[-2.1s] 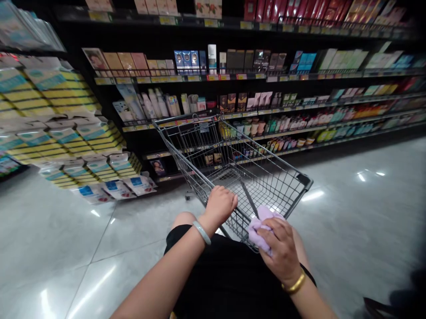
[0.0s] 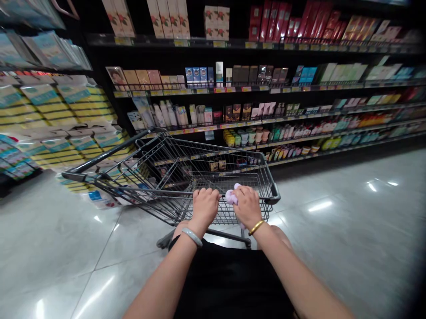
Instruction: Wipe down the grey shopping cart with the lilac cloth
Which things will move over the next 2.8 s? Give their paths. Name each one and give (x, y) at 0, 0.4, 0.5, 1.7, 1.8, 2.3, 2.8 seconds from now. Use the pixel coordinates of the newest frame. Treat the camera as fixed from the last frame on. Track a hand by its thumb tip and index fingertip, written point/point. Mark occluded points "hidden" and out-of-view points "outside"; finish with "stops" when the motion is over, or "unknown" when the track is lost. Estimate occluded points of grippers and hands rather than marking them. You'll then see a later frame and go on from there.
lilac cloth: (234, 194) (243, 194) (237, 195) (247, 213) (247, 219) (234, 219) (246, 225)
right hand: (237, 201)/(233, 195) (243, 201)/(240, 193) (237, 205)/(233, 197) (246, 222)/(240, 221) (244, 223)/(239, 222) (232, 223)/(227, 223) (251, 232)/(242, 227)

